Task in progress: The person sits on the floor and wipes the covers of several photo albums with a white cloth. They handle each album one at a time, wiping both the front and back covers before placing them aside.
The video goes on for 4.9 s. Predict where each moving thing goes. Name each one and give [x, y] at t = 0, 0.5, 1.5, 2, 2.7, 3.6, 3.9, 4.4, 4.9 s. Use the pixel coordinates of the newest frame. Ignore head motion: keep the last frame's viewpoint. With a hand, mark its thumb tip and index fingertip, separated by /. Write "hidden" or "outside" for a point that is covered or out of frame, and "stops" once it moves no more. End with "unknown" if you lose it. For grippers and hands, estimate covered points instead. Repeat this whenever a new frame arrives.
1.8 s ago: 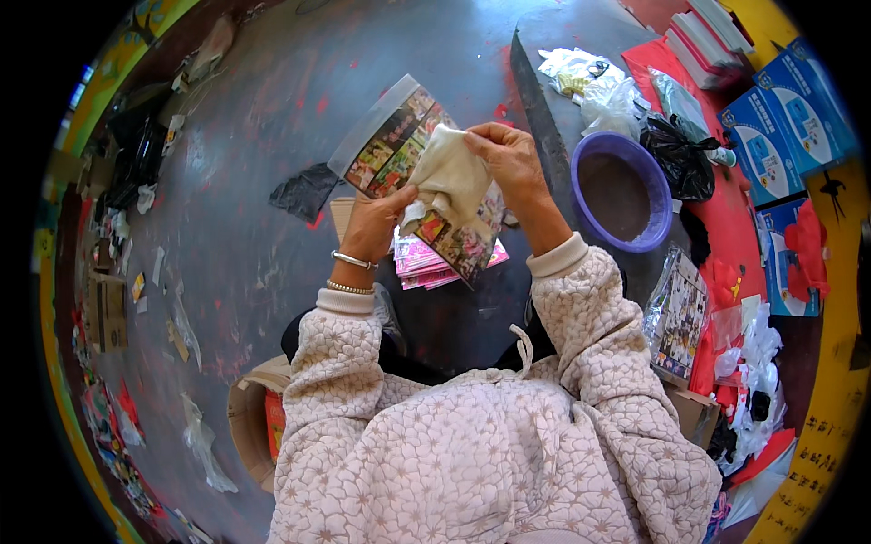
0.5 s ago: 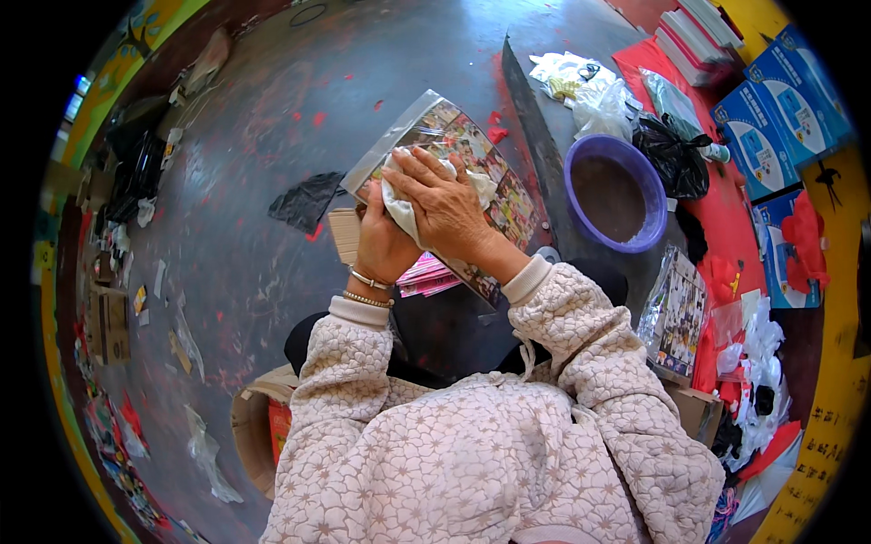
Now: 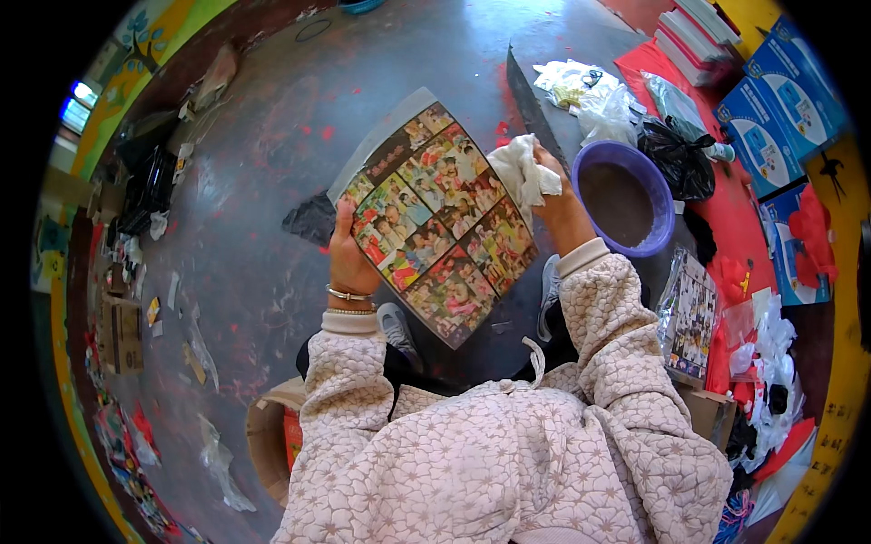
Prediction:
photo collage sheet in clear plastic sleeve: [434, 218] [447, 234] [454, 254] [453, 263] [464, 284] [447, 290] [451, 277] [461, 274] [416, 241]
white wiping cloth: [521, 173] [506, 191] [438, 183] [540, 137] [435, 193] [425, 229] [526, 134] [481, 185] [542, 168]
left hand: [343, 203]/[381, 183] [333, 203]/[392, 183] [413, 248]/[399, 194] [413, 266]/[415, 219] [431, 271]/[447, 234] [426, 272]/[441, 245] [426, 265]/[443, 234] [420, 254]/[419, 212] [365, 241]/[365, 202]
right hand: [527, 144]/[509, 152] [482, 177]/[478, 177] [449, 185]/[434, 145] [539, 116]/[534, 117] [436, 191]/[437, 167] [439, 219]/[441, 214] [530, 127]/[529, 127] [437, 187]/[422, 155] [568, 132]/[540, 122]

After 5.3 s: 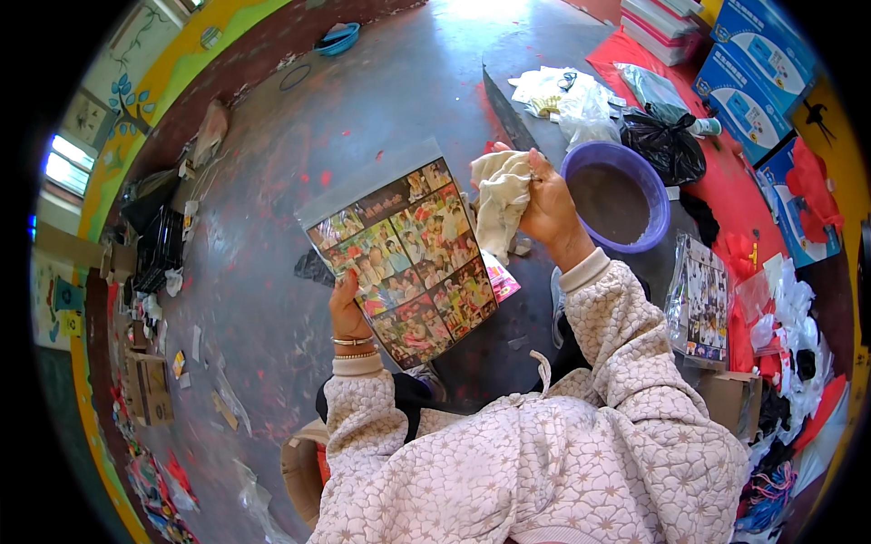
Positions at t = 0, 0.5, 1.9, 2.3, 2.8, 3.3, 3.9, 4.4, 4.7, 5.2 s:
photo collage sheet in clear plastic sleeve: [404, 258] [424, 270] [443, 294] [449, 294] [469, 298] [460, 301] [440, 255] [446, 246] [465, 256] [460, 277]
white wiping cloth: [501, 196] [493, 203] [442, 266] [443, 250] [420, 250] [391, 247] [505, 222] hidden hidden hidden
left hand: [350, 271]/[359, 251] [376, 257]/[387, 243] [422, 256]/[428, 253] [414, 251]/[424, 249] [418, 251]/[436, 243] [392, 254]/[413, 234] [366, 256]/[385, 240] [376, 257]/[377, 237] [406, 269]/[380, 222] [414, 273]/[406, 258]
right hand: [535, 149]/[497, 148] [517, 180]/[470, 162] [456, 229]/[444, 229] [454, 225]/[447, 229] [433, 263]/[422, 248] [424, 266]/[399, 244] [494, 184]/[463, 201] [467, 230]/[458, 221] [480, 258]/[465, 242] [472, 260]/[468, 242]

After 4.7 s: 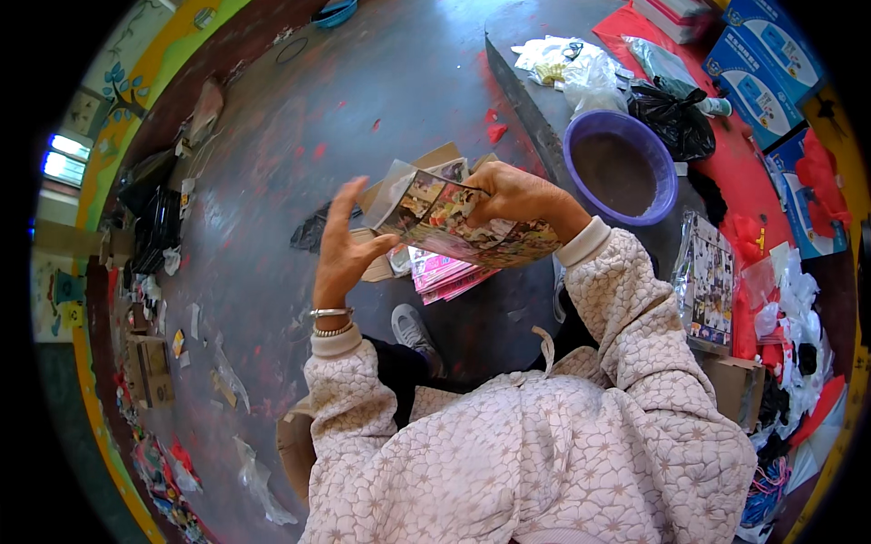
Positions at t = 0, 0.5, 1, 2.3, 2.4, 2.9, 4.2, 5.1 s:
photo collage sheet in clear plastic sleeve: [459, 222] [453, 244] [452, 259] [454, 257] [456, 265] [467, 271] [438, 219] [478, 261]
white wiping cloth: hidden hidden hidden [405, 172] [393, 212] [497, 133] hidden [484, 151]
left hand: [396, 236]/[367, 187] [403, 239]/[395, 224] [408, 248]/[416, 238] [406, 244]/[413, 227] [411, 246]/[418, 238] [399, 239]/[410, 235] [354, 239]/[353, 210] [429, 285]/[436, 279]
right hand: [474, 223]/[459, 207] [466, 226]/[463, 208] [468, 233]/[465, 220] [427, 178]/[412, 174] [412, 223]/[397, 206] [481, 109]/[478, 111] [492, 151]/[483, 154] [476, 167]/[475, 166]

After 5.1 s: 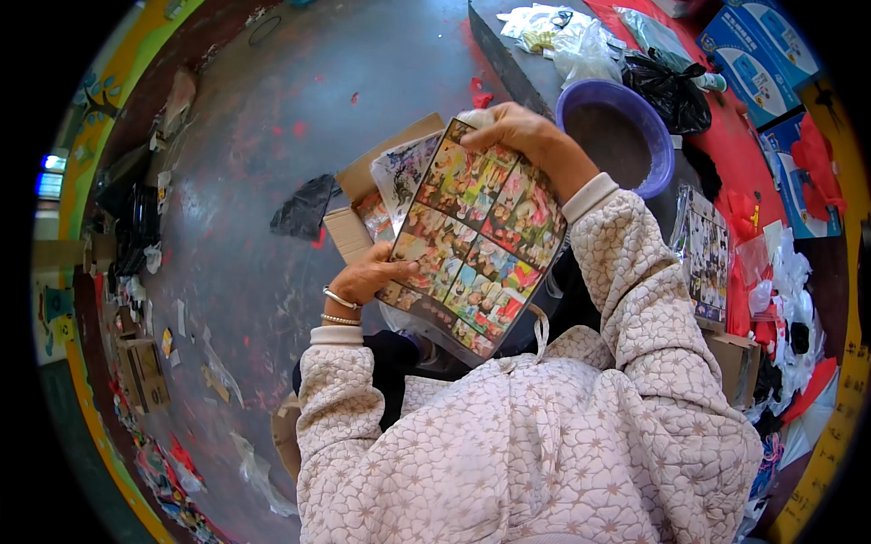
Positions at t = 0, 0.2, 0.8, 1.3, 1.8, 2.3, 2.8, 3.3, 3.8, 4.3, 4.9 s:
photo collage sheet in clear plastic sleeve: [471, 238] [463, 248] [460, 261] [463, 245] [418, 201] [437, 178] [431, 211] [432, 238] [421, 225] [420, 208] [434, 228]
white wiping cloth: [476, 120] [526, 100] [435, 220] [418, 256] [506, 108] [473, 123] [426, 148] [360, 189] hidden hidden [491, 75]
left hand: [419, 265]/[426, 258] [423, 264]/[424, 260] [433, 273]/[434, 272] [434, 271]/[436, 268] [384, 237]/[388, 228] [386, 227]/[400, 211] [367, 208]/[383, 196] [377, 234]/[385, 198] [355, 232]/[369, 209] [327, 223]/[357, 181] [372, 215]/[382, 199]
right hand: [469, 137]/[467, 136] [510, 71]/[507, 77] [449, 232]/[435, 228] [419, 244]/[423, 242] [518, 89]/[510, 98] [473, 117]/[458, 125] [458, 136]/[451, 142] [387, 200]/[362, 189] [458, 106]/[434, 131] [436, 146]/[424, 147] [486, 83]/[478, 79]

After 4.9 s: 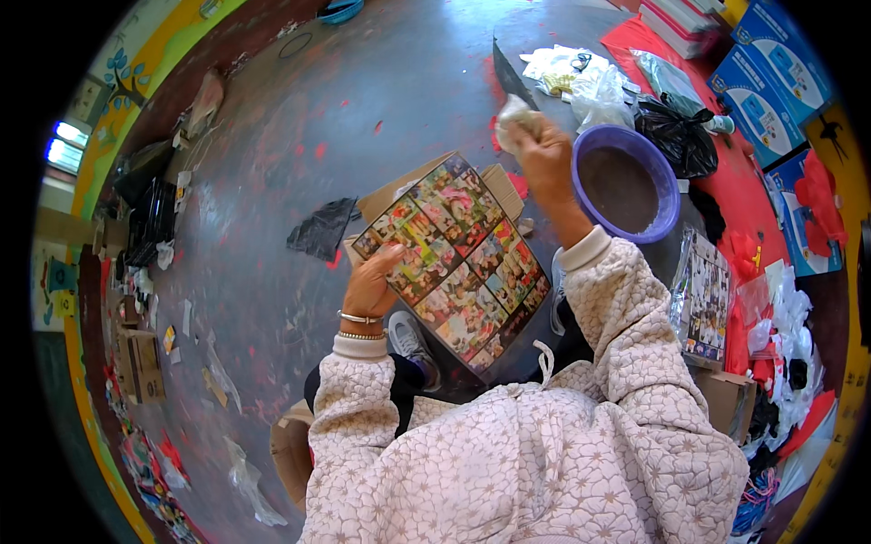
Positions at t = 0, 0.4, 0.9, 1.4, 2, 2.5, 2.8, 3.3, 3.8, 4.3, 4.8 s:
photo collage sheet in clear plastic sleeve: [453, 264] [452, 270] [439, 277] [427, 257] [449, 277] [446, 279] [440, 295] [449, 298] [441, 263] [457, 258] [456, 277]
white wiping cloth: [514, 124] [437, 163] [412, 161] [485, 172] [468, 171] [520, 148] [433, 187] [455, 207] [521, 178] [520, 163] [518, 145]
left hand: [396, 247]/[406, 233] [418, 267]/[423, 248] [389, 285]/[388, 233] [334, 271]/[340, 235] [393, 248]/[403, 238] [381, 249]/[389, 236] [392, 258]/[397, 238] [391, 253]/[398, 234] [364, 243]/[377, 220] [375, 238]/[387, 216] [422, 242]/[422, 233]
right hand: [509, 132]/[502, 126] [462, 172]/[449, 162] [431, 188]/[421, 172] [504, 145]/[481, 147] [462, 190]/[459, 185] [529, 121]/[517, 117] [450, 177]/[436, 172] [468, 223]/[458, 203] [509, 151]/[506, 144] [458, 193]/[452, 186] [438, 236]/[441, 224]

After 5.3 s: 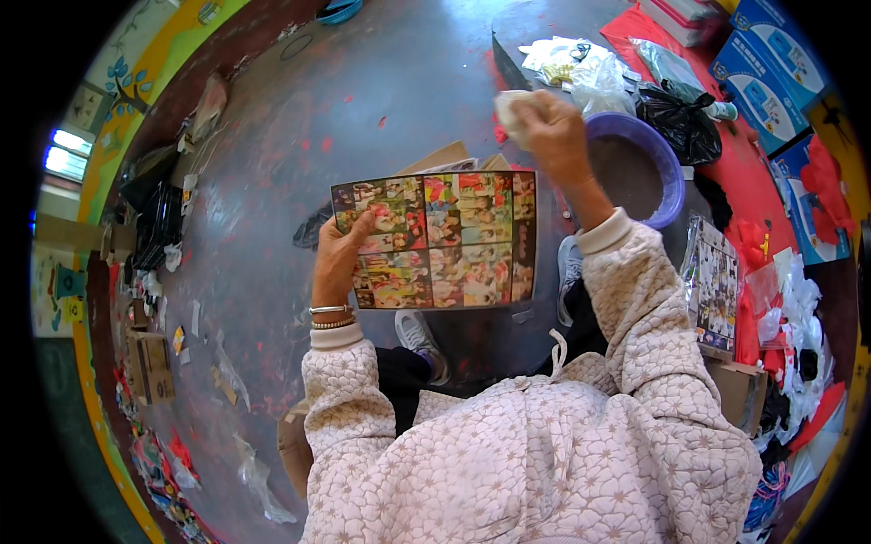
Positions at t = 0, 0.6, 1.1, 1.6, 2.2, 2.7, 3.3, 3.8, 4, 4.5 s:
photo collage sheet in clear plastic sleeve: [438, 239] [451, 240] [447, 231] [452, 236] [482, 222] [456, 252] [457, 229] [454, 221] [468, 227] [464, 232]
white wiping cloth: [513, 112] [508, 160] [478, 128] [539, 137] [400, 211] [489, 158] [566, 139] [532, 150] [528, 133] [535, 129]
left hand: [373, 212]/[382, 215] [382, 224]/[392, 223] [361, 219]/[371, 214] [378, 233]/[392, 227] [437, 255]/[444, 233] [415, 257]/[419, 234] [378, 254]/[379, 229] [371, 255]/[370, 226] [383, 251]/[385, 226] [385, 247]/[389, 225]
right hand: [508, 116]/[508, 115] [521, 158]/[522, 157] [485, 141]/[472, 133] [559, 96]/[537, 94] [417, 226]/[396, 195] [489, 147]/[500, 153] [576, 101]/[565, 107] [538, 111]/[505, 130] [534, 105]/[494, 133] [518, 133]/[519, 133]

